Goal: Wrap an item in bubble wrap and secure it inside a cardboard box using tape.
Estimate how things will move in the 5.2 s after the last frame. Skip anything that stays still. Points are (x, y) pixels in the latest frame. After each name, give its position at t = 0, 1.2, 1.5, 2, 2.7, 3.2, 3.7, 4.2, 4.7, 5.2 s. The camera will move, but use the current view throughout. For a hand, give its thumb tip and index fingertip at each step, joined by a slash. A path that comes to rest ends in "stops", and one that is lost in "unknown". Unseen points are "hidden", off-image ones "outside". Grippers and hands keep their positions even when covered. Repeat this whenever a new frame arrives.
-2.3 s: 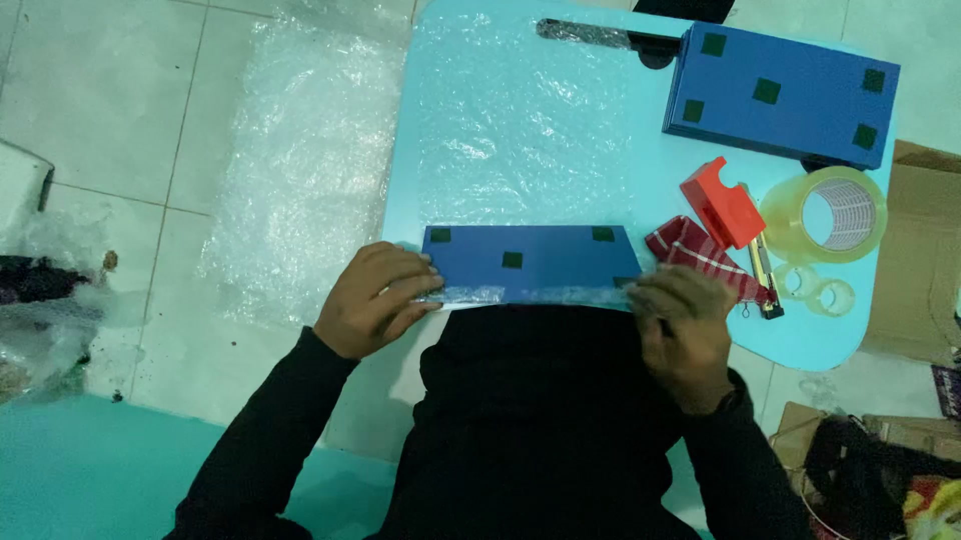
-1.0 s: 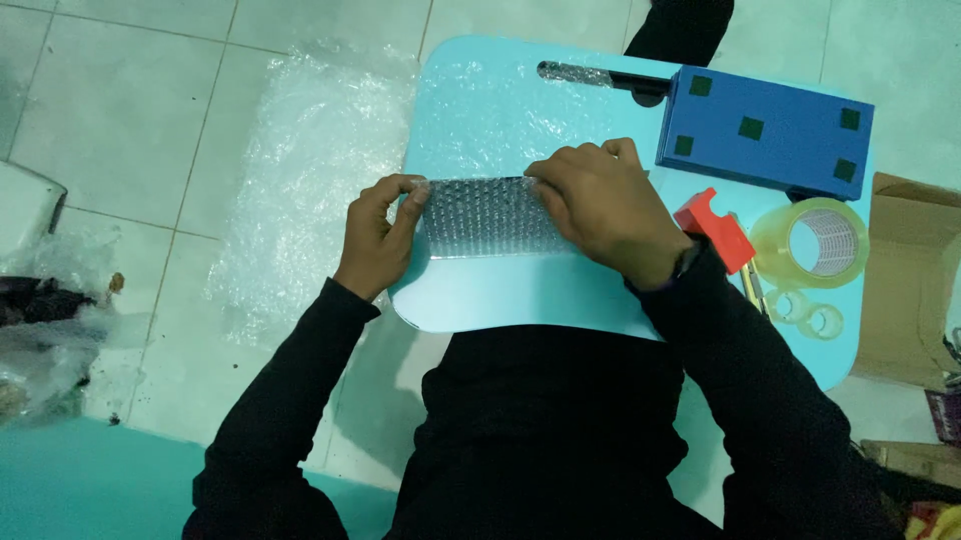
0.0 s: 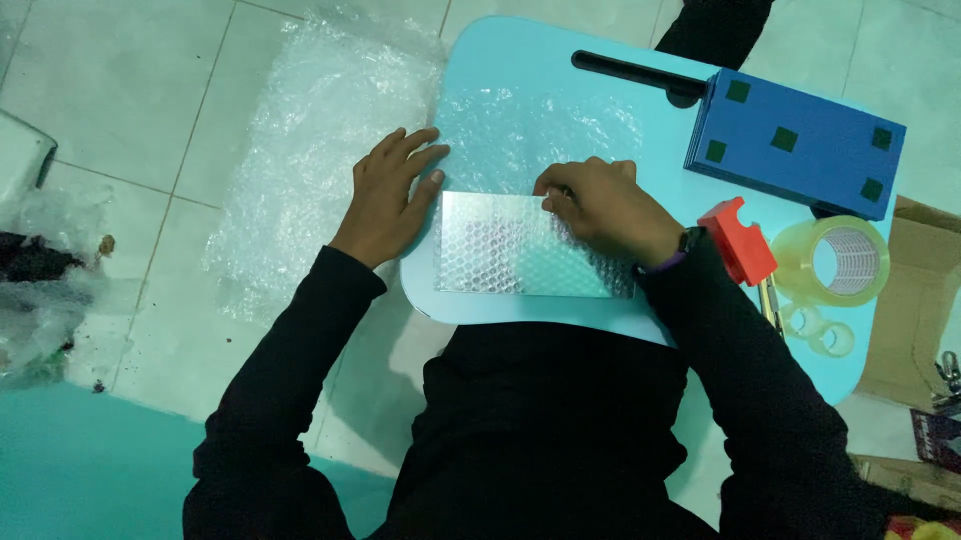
blue-backed rectangular mirror tile: (536, 246) (531, 265) (531, 264) (534, 266) (529, 273) (528, 276) (532, 275) (534, 265) (530, 277) (530, 299)
clear bubble wrap sheet: (536, 195) (535, 214) (535, 215) (540, 218) (538, 223) (530, 224) (536, 223) (540, 212) (536, 225) (536, 245)
left hand: (437, 176)/(445, 151) (516, 189)/(539, 154) (512, 176)/(539, 154) (515, 174)/(540, 152) (510, 178)/(545, 139) (503, 301)/(503, 243) (493, 289)/(470, 220) (555, 332)/(583, 277) (507, 331)/(529, 288) (478, 340)/(496, 320)
right hand: (546, 202)/(540, 201) (545, 228)/(535, 217) (539, 227)/(529, 217) (542, 226)/(536, 217) (537, 281)/(539, 248) (569, 341)/(562, 306) (587, 349)/(579, 311) (649, 360)/(668, 324) (609, 353)/(614, 319) (610, 353)/(613, 333)

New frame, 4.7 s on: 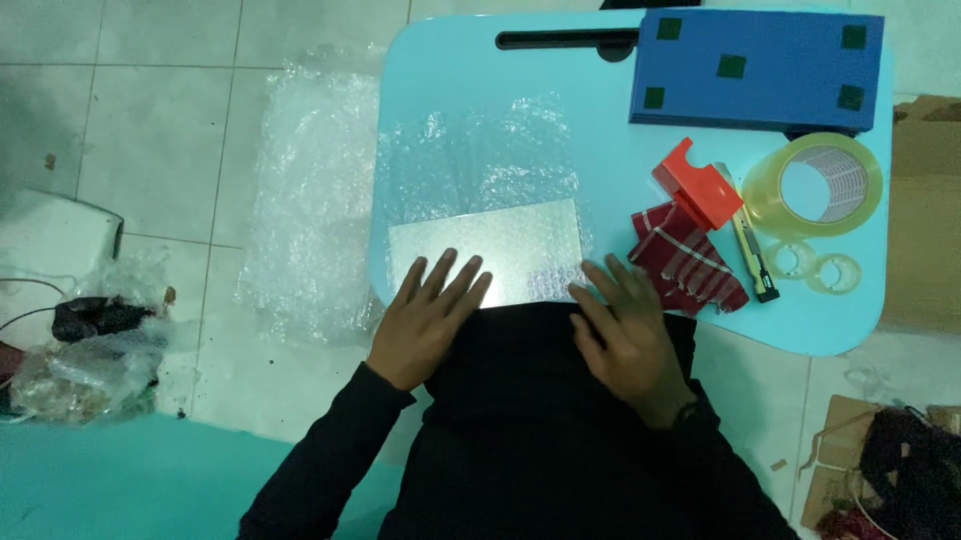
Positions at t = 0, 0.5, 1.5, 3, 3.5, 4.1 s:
blue-backed rectangular mirror tile: (485, 258) (486, 280) (505, 244) (505, 202) (510, 225) (502, 215)
clear bubble wrap sheet: (480, 207) (482, 226) (497, 204) (506, 209) (510, 231) (502, 218)
left hand: (475, 315)/(483, 269) (442, 325)/(452, 304) (418, 256)/(411, 214) (413, 269)/(412, 232) (386, 241)/(400, 223) (392, 216)/(404, 220)
right hand: (578, 322)/(575, 287) (582, 322)/(576, 301) (593, 242)/(586, 226) (617, 253)/(629, 203) (636, 217)/(638, 206) (610, 187)/(608, 204)

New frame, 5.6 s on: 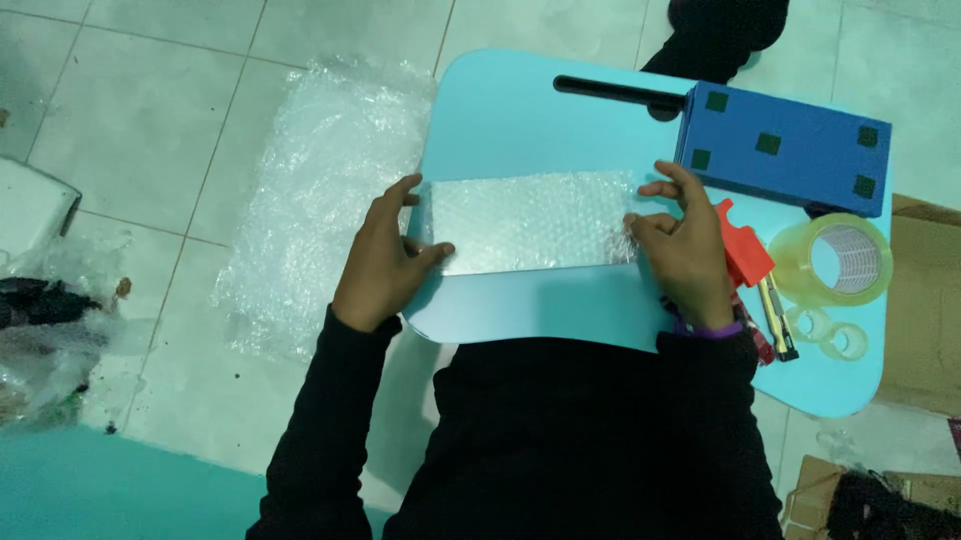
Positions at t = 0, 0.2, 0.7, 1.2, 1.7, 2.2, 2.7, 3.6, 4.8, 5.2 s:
blue-backed rectangular mirror tile: (530, 224) (526, 228) (527, 236) (528, 232) (520, 227) (523, 226) (523, 237) (551, 270) (549, 272) (543, 274)
clear bubble wrap sheet: (530, 224) (526, 228) (527, 236) (528, 232) (520, 227) (523, 226) (523, 237) (551, 270) (549, 272) (543, 274)
left hand: (448, 250)/(415, 174) (446, 271)/(411, 191) (515, 286)/(500, 204) (513, 295)/(498, 236) (523, 330)/(511, 280) (514, 275)/(509, 220) (549, 359)/(536, 283) (520, 328)/(538, 271) (546, 332)/(547, 213) (573, 312)/(564, 217)
right hand: (631, 222)/(660, 169) (624, 229)/(644, 184) (528, 293)/(543, 210) (542, 283)/(554, 237) (565, 271)/(557, 245) (572, 265)/(566, 249) (576, 269)/(569, 248) (603, 296)/(613, 265) (601, 277)/(620, 236) (593, 275)/(613, 234)

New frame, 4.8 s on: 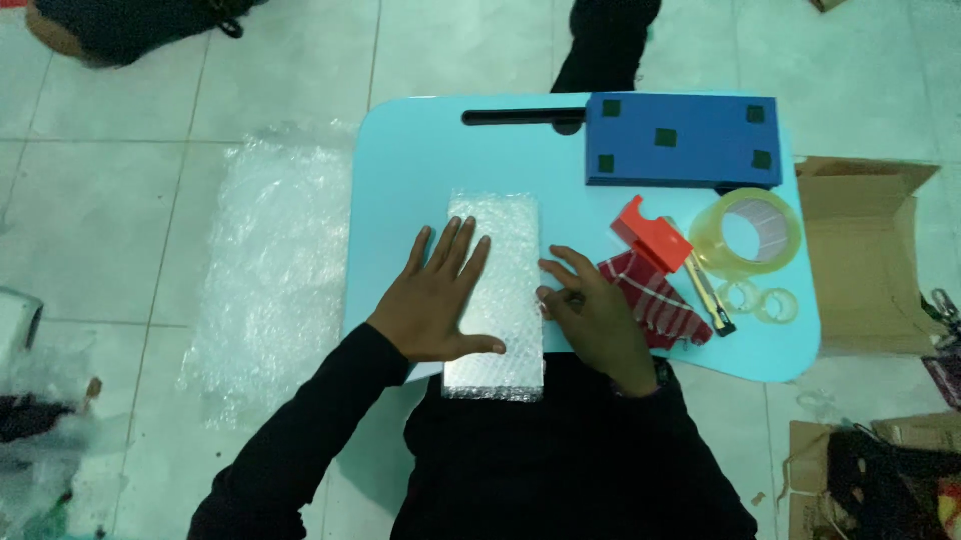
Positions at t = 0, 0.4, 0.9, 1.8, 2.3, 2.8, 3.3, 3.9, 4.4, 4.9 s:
left hand: (501, 353)/(482, 242) (524, 329)/(499, 242) (523, 327)/(495, 242) (502, 297)/(496, 234) (446, 273)/(458, 225) (447, 268)/(465, 288) (462, 269)/(480, 263) (458, 279)/(469, 252) (494, 292)/(483, 234) (501, 296)/(498, 232)
right hand: (543, 291)/(555, 250) (535, 291)/(549, 249) (537, 286)/(547, 251) (539, 285)/(546, 251) (537, 282)/(546, 252) (536, 284)/(545, 252) (537, 286)/(542, 260) (532, 294)/(534, 268) (539, 292)/(546, 255) (536, 295)/(551, 252)

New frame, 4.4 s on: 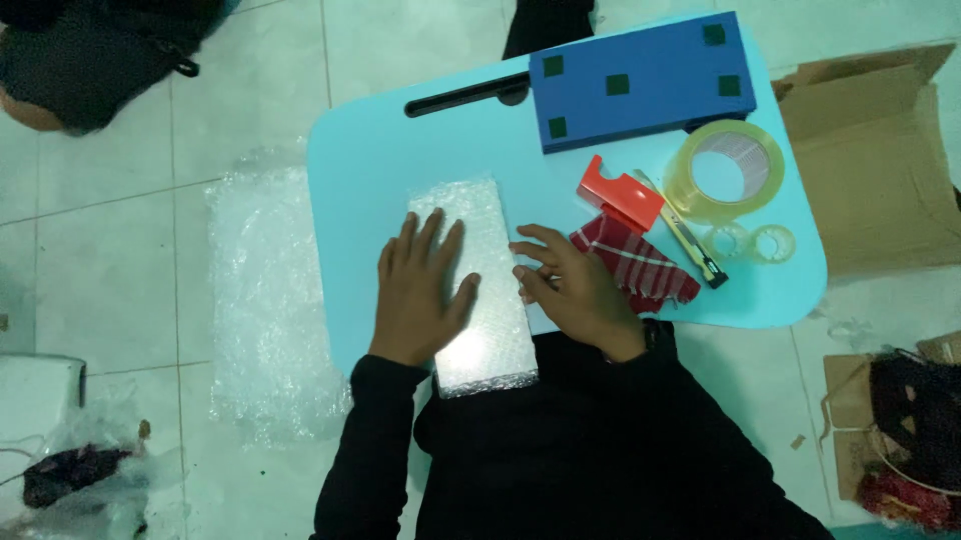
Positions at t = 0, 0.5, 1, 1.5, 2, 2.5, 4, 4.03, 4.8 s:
blue-backed rectangular mirror tile: (471, 285) (470, 292) (452, 296) (456, 292) (462, 294) (473, 290) (469, 269) (464, 269) (459, 300)
clear bubble wrap sheet: (471, 285) (470, 292) (452, 296) (456, 292) (462, 294) (473, 290) (469, 269) (464, 269) (459, 300)
left hand: (474, 278)/(453, 221) (483, 281)/(470, 216) (437, 365)/(421, 307) (449, 431)/(411, 341) (449, 412)/(435, 364) (489, 358)/(468, 277) (453, 287)/(441, 247) (447, 283)/(429, 239) (418, 337)/(433, 318)
right hand: (517, 272)/(522, 231) (515, 274)/(527, 227) (519, 295)/(528, 242) (506, 419)/(516, 327) (515, 398)/(523, 328) (528, 361)/(547, 299) (547, 322)/(538, 278) (544, 320)/(532, 278) (562, 331)/(510, 303)

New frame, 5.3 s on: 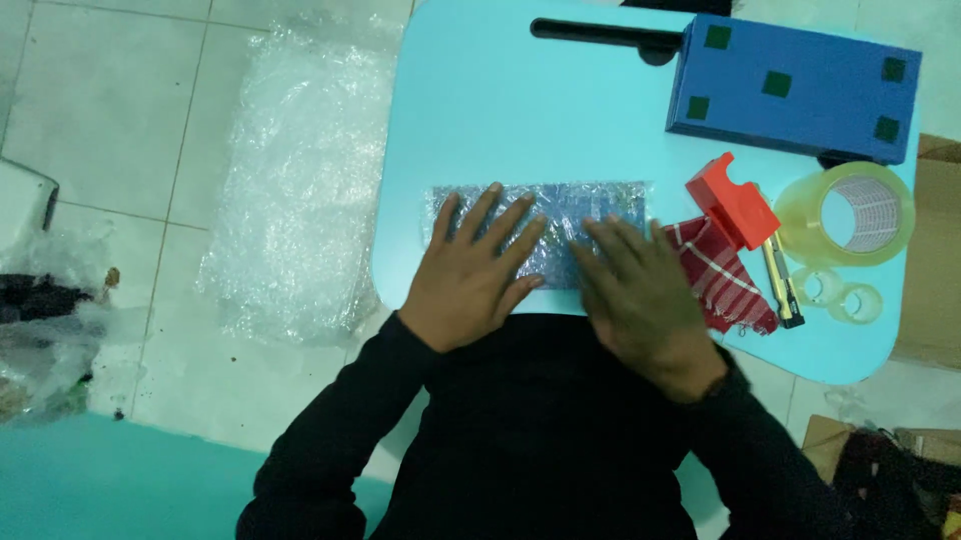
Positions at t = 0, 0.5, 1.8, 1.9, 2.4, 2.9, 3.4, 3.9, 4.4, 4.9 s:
blue-backed rectangular mirror tile: (538, 237) (538, 213) (534, 242) (533, 239) (534, 235) (527, 227) (531, 242) (523, 213) (498, 230) (538, 249)
clear bubble wrap sheet: (538, 237) (538, 213) (534, 242) (533, 239) (534, 235) (527, 227) (531, 242) (523, 213) (498, 230) (538, 249)
red plaid cloth: (716, 278) (716, 278) (716, 278) (716, 278) (692, 263) (644, 268) (691, 252) (716, 264) (716, 264) hidden
left hand: (540, 278)/(541, 222) (513, 240)/(490, 175) (557, 246)/(558, 172) (551, 237)/(554, 168) (547, 380)/(552, 276) (522, 361)/(548, 315) (523, 344)/(540, 304) (459, 275)/(495, 251) (379, 201)/(381, 175) (426, 202)/(430, 216)
right hand: (584, 292)/(577, 244) (578, 268)/(586, 237) (547, 312)/(583, 251) (539, 329)/(547, 283) (618, 305)/(665, 248) (622, 309)/(640, 264) (621, 298)/(661, 236) (598, 296)/(656, 206) (604, 229)/(634, 175) (635, 214)/(642, 210)

